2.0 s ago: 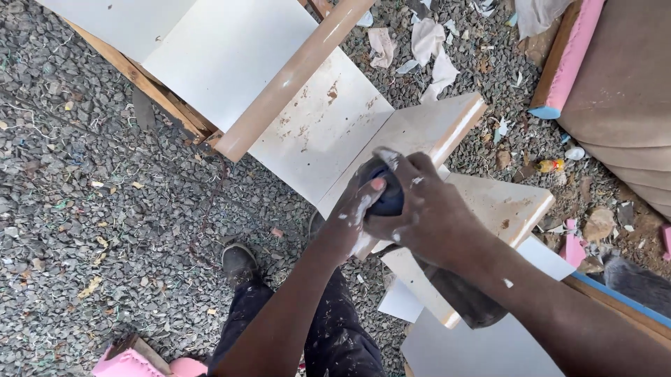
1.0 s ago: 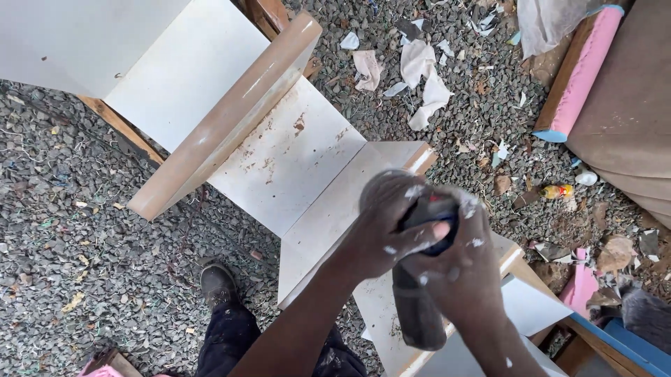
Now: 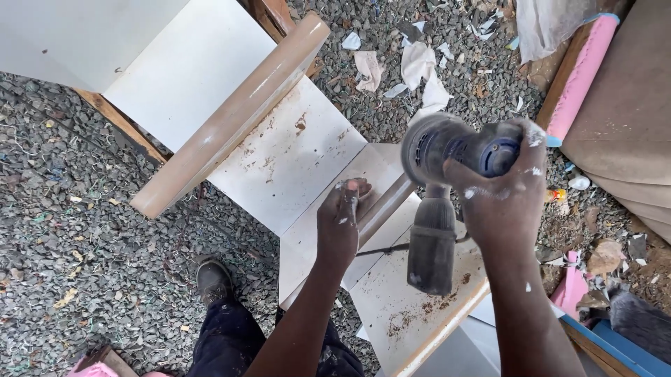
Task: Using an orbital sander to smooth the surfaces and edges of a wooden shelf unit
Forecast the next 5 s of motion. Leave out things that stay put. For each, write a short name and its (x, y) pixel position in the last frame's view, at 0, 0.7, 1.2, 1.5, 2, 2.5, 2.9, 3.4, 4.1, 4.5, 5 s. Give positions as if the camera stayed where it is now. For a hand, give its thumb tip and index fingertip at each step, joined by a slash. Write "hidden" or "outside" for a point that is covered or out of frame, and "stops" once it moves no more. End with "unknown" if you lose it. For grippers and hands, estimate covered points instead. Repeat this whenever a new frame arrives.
blue and grey orbital sander: (457, 155) (456, 149) (420, 167) (347, 264) (312, 279) (303, 268) (336, 222) (312, 289) (294, 314) (297, 319) (325, 356)
left hand: (350, 186)/(366, 186) (312, 176)/(350, 178) (258, 209)/(294, 212) (230, 218)/(286, 212) (204, 226)/(279, 217) (209, 233)/(277, 227) (219, 231)/(280, 230) (282, 334)/(310, 272) (266, 364)/(293, 300) (276, 361)/(300, 303) outside/(326, 344)
right hand: (453, 169)/(509, 124) (459, 162)/(510, 124) (417, 185)/(466, 148) (334, 298)/(379, 248) (298, 314)/(338, 262) (291, 297)/(331, 250) (332, 248)/(368, 210) (314, 322)/(345, 264) (299, 338)/(327, 289) (305, 342)/(332, 290) outside/(358, 337)

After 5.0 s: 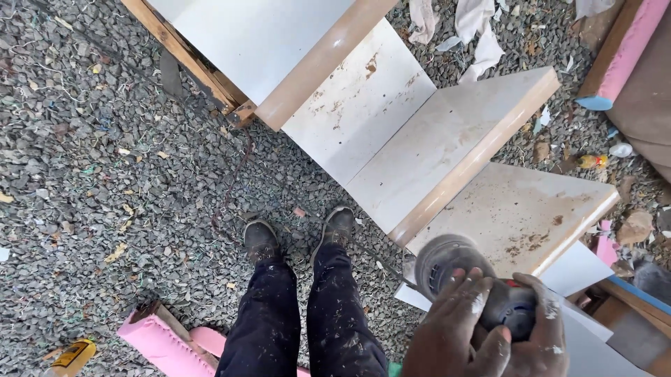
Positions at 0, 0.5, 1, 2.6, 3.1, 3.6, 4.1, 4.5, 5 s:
blue and grey orbital sander: (484, 293) (454, 229) (449, 237) (554, 162) (580, 99) (487, 104) (482, 92) (530, 92) (463, 88)
left hand: (499, 324)/(483, 282) (473, 276)/(457, 227) (462, 276)/(451, 232) (598, 200)/(563, 173) (512, 64)/(491, 96) (532, 70)/(504, 97) (527, 67)/(503, 94) (511, 79)/(498, 98) (510, 79)/(496, 99)
right hand: (485, 323)/(508, 280) (444, 268)/(488, 218) (431, 268)/(482, 225) unknown

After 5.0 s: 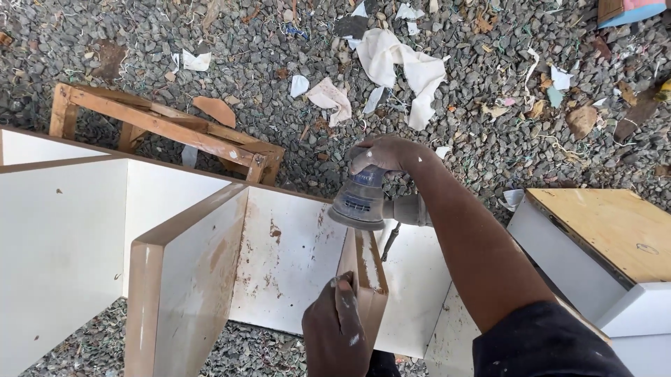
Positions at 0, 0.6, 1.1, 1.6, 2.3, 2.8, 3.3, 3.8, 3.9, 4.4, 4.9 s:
blue and grey orbital sander: (364, 194) (384, 199) (386, 191) (374, 194) (376, 198) (367, 206) (359, 218) (373, 227) (370, 217) (383, 221) (399, 252)
left hand: (343, 287)/(359, 284) (353, 270)/(359, 276) (398, 191)/(384, 171) (391, 199)/(378, 185) (386, 197)/(372, 185) (387, 206)/(366, 190) (382, 219)/(361, 203) (395, 225)/(375, 207) (391, 219)/(371, 202) (405, 222)/(381, 204) (422, 279)/(404, 216)
right hand: (356, 172)/(353, 157) (379, 183)/(377, 169) (373, 171)/(379, 150) (375, 182)/(377, 178) (357, 183)/(367, 155) (340, 191)/(354, 160) (334, 193)/(347, 166) (368, 205)/(361, 189) (361, 200)/(360, 185) (381, 199)/(376, 192) (412, 245)/(397, 256)

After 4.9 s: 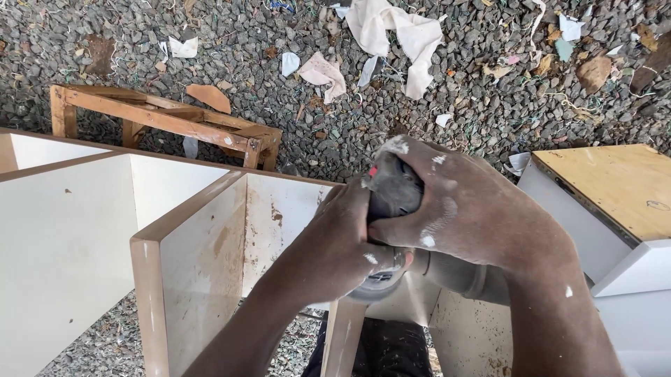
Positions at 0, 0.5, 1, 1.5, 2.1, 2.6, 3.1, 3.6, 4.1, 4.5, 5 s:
blue and grey orbital sander: (386, 230) (412, 231) (345, 244) (370, 187) (353, 197) (320, 327) (326, 348) (365, 226) (382, 164) (395, 166) (398, 174)
left hand: (409, 258)/(391, 191) (424, 258)/(414, 218) (335, 297)/(363, 209) (383, 217)/(389, 164) (370, 197)/(360, 177) outside/(328, 312) unknown
right hand: (401, 221)/(382, 235) (436, 226)/(432, 198) (356, 285)/(343, 251) (393, 193)/(380, 145) (328, 178)/(349, 137) outside/(276, 322) outside/(333, 353) (361, 229)/(346, 211) (368, 150)/(378, 129) (390, 146)/(384, 138) (412, 158)/(400, 157)

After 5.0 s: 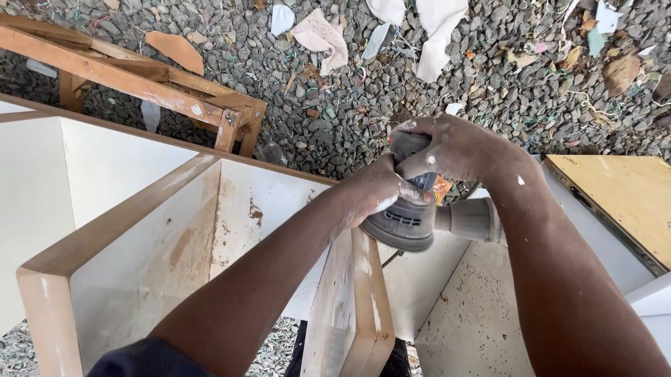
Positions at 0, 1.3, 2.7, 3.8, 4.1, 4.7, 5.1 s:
blue and grey orbital sander: (407, 195) (445, 269) (382, 171) (396, 167) (384, 161) (335, 147) (328, 140)
left hand: (434, 208)/(425, 182) (479, 294)/(429, 218) (379, 175)/(388, 151) (398, 171)/(397, 153) (308, 158)/(316, 165) (291, 185)/(295, 206) (293, 185)/(297, 201)
right hand: (425, 177)/(411, 175) (466, 275)/(450, 274) (374, 150)/(377, 129) (407, 154)/(389, 154) (372, 138)/(378, 122) (320, 135)/(329, 111) (309, 133)/(329, 107)

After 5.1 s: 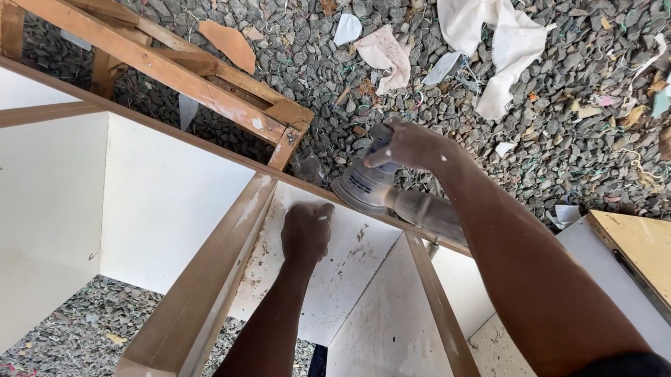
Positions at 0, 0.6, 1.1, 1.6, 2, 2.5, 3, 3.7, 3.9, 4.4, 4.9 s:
blue and grey orbital sander: (373, 171) (382, 179) (417, 192) (345, 182) (378, 218) (363, 206) (344, 180) (424, 198) (367, 175) (418, 200) (428, 203)
left hand: (326, 212)/(330, 233) (325, 215)/(329, 233) (326, 216)/(330, 234) (290, 234)/(297, 254) (292, 229)/(305, 249) (287, 227)/(302, 248) (283, 224)/(296, 242) (343, 224)/(345, 242) (345, 226)/(346, 243) (342, 228)/(339, 243) (343, 226)/(339, 247)
right hand: (358, 162)/(379, 132) (380, 167)/(383, 145) (428, 195)/(416, 169) (343, 187)/(352, 132) (398, 247)/(385, 189) (372, 235)/(372, 163) (348, 172)/(350, 134) (423, 175)/(431, 158) (359, 147)/(366, 128) (413, 174)/(423, 159) (427, 181)/(438, 162)

